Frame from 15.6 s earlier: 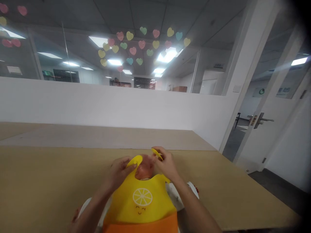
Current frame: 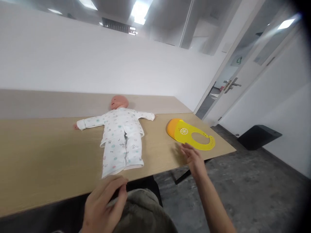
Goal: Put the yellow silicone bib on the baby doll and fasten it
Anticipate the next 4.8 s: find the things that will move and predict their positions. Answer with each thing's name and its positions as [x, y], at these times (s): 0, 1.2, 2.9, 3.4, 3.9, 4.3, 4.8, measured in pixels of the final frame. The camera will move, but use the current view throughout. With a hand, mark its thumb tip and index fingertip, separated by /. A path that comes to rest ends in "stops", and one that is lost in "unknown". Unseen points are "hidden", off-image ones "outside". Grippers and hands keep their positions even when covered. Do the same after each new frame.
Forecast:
yellow silicone bib with orange pocket: [187, 133] [187, 133] [182, 117] [137, 169] [110, 178] [117, 147] [115, 116]
right hand: [185, 149]/[185, 146] [201, 146]/[194, 142] [190, 117]/[190, 114] [160, 150]/[150, 133] [143, 175]/[137, 135] [154, 109]/[162, 81] [133, 85]/[133, 87]

